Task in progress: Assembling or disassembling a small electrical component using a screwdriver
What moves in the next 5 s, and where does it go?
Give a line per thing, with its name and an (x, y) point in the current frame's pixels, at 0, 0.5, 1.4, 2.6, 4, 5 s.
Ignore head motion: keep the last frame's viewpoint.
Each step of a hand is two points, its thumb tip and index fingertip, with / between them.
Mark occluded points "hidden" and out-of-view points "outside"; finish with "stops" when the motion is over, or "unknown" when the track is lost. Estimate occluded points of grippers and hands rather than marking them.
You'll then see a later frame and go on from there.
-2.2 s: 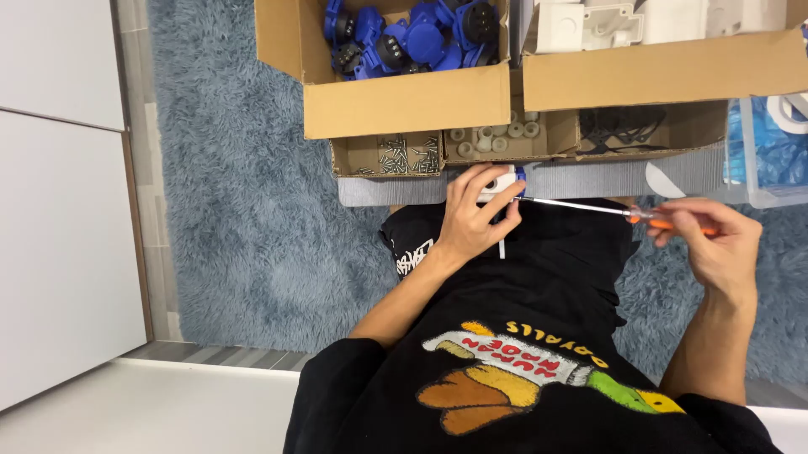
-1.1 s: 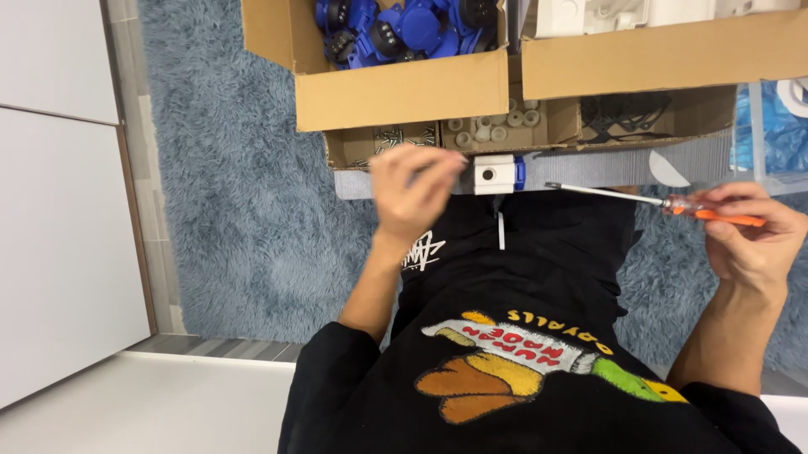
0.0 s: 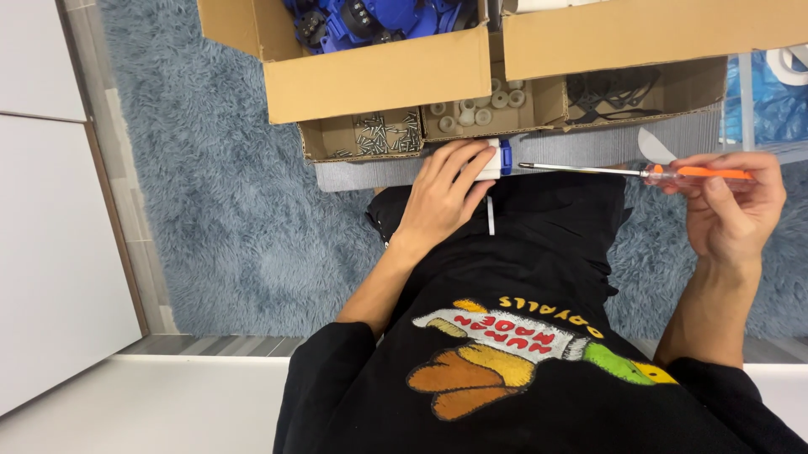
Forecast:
orange-handled screwdriver: (646, 174) (637, 176) (624, 180) (613, 180) stops
left hand: (491, 177)/(491, 150) (489, 178)/(502, 177) (514, 187)/(509, 164) (518, 187)/(510, 164) (512, 178)/(513, 162) (506, 180)/(512, 166)
right hand: (708, 177)/(720, 166) (698, 181)/(707, 170) (680, 180)/(687, 169) (653, 185)/(654, 170) (657, 188)/(668, 166) (658, 175)/(657, 165)

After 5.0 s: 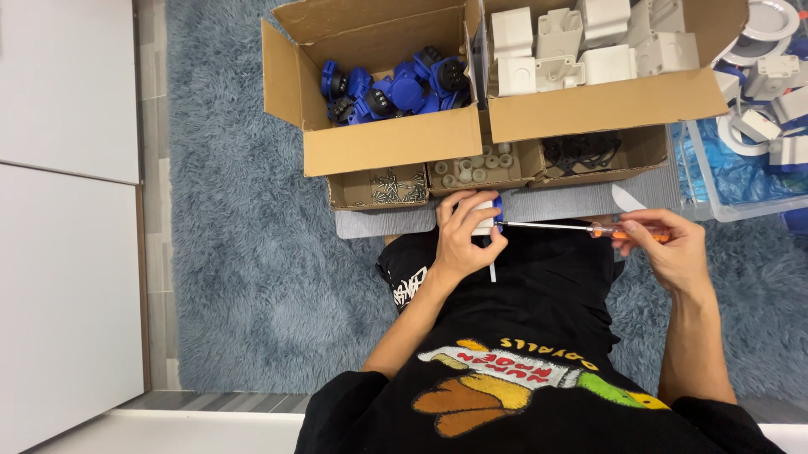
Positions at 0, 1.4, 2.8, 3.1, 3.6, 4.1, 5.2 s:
right hand: (625, 225)/(623, 217) (627, 230)/(631, 219) (631, 226)/(624, 221) (629, 238)/(630, 228) (625, 247)/(634, 240) (626, 250)/(635, 232) (641, 252)/(648, 247)

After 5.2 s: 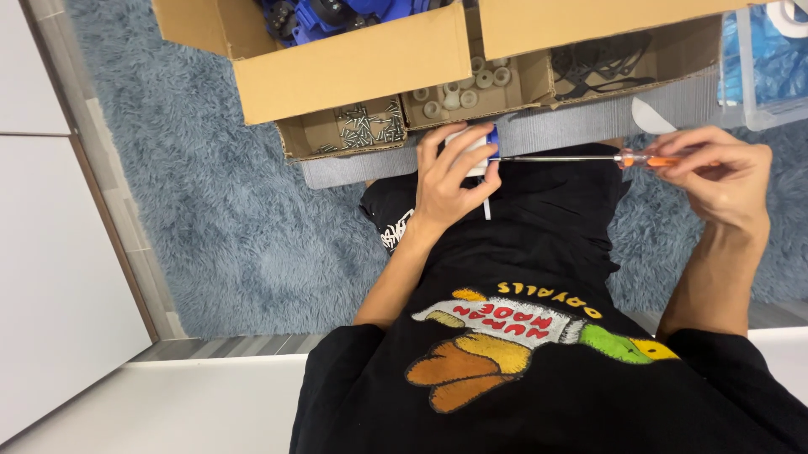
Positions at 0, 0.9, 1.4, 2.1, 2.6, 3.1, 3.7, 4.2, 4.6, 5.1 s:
orange-handled screwdriver: (615, 158) (647, 152) (635, 148) (630, 156) (623, 158) (619, 158) (609, 155) stops
left hand: (493, 157)/(493, 150) (372, 130)/(357, 139) (490, 179)/(471, 141) (467, 164)/(486, 159) (496, 164)/(486, 146) (493, 161)/(495, 145) (493, 159)/(502, 143) stops
right hand: (659, 175)/(668, 170) (692, 172)/(709, 172) (691, 167)/(700, 145) (696, 155)/(697, 142) (682, 157)/(686, 144) (675, 154)/(677, 141) (649, 171)/(667, 147) (653, 147)/(654, 138) (650, 167)/(667, 131) (653, 163)/(665, 138)

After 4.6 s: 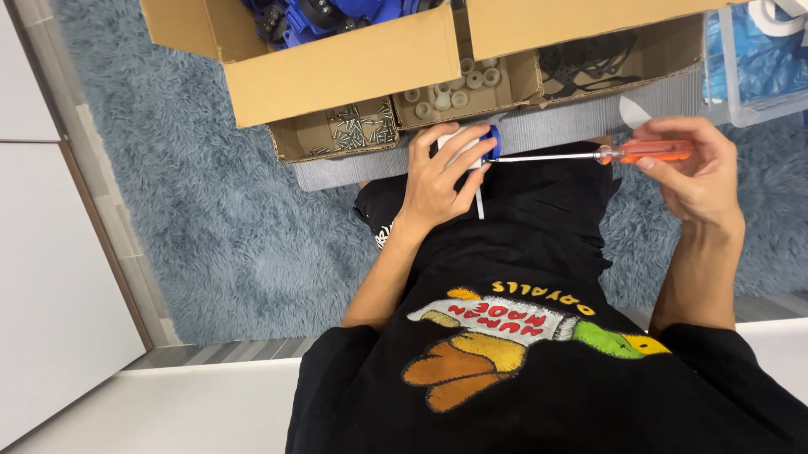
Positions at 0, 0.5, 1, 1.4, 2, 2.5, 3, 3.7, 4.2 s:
right hand: (639, 163)/(653, 127) (641, 159)/(652, 134) (639, 153)/(641, 142) (646, 134)/(633, 130) (646, 143)/(632, 141) (639, 163)/(645, 138) (641, 163)/(658, 139) (643, 168)/(651, 150) (650, 151)/(644, 142)

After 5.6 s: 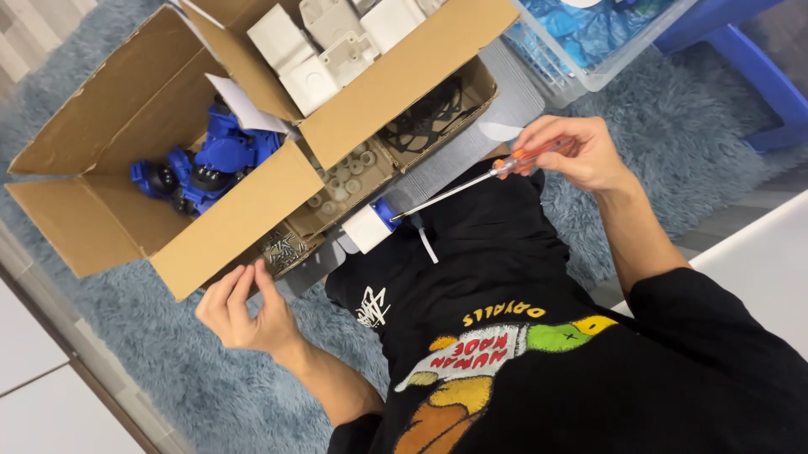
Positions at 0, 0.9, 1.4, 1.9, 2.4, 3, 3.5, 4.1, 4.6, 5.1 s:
left hand: (255, 258)/(252, 268) (385, 232)/(366, 220) (382, 242)/(380, 228) (404, 237)/(386, 233) (397, 230)/(388, 225) stops
right hand: (536, 158)/(527, 148) (539, 143)/(529, 135) (533, 147)/(528, 139) (536, 152)/(529, 144) (533, 153)/(527, 145) (523, 168)/(518, 154) (514, 148)/(504, 157) (519, 178)/(512, 154) (520, 171)/(518, 150) (520, 168)/(515, 152)

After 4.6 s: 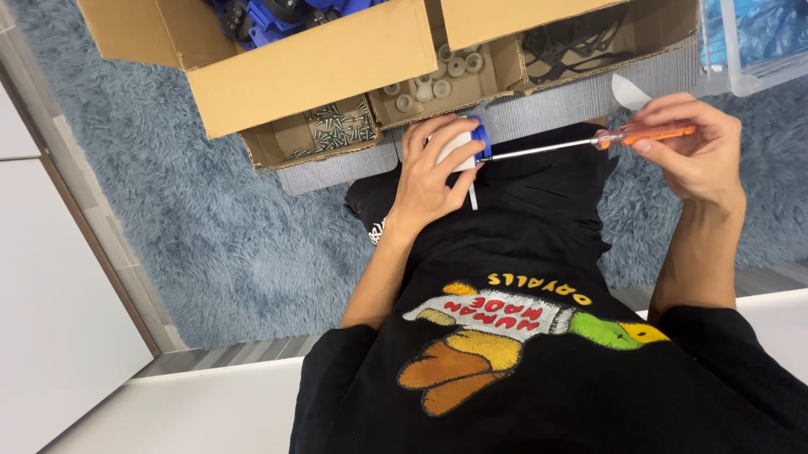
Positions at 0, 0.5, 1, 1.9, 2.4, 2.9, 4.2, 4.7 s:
orange-handled screwdriver: (595, 140) (595, 145) (594, 147) (594, 148) (595, 145) (596, 146) (621, 134) (582, 115)
white socket box with blue cap: (462, 145) (461, 145) (462, 146) (462, 146) (462, 145) (462, 145) (454, 144) (445, 150)
left hand: (477, 157)/(481, 147) (477, 158)/(479, 147) (476, 158)/(480, 146) (476, 159)/(480, 147) (476, 160)/(480, 148) (476, 162)/(479, 148) (463, 164)/(467, 161) (322, 138)/(314, 151)
right hand: (634, 147)/(649, 122) (637, 144)/(642, 124) (638, 134)/(637, 122) (639, 154)/(639, 125) (635, 154)/(645, 126) (639, 147)/(645, 128) (660, 148)/(679, 130) (611, 126)/(627, 109)

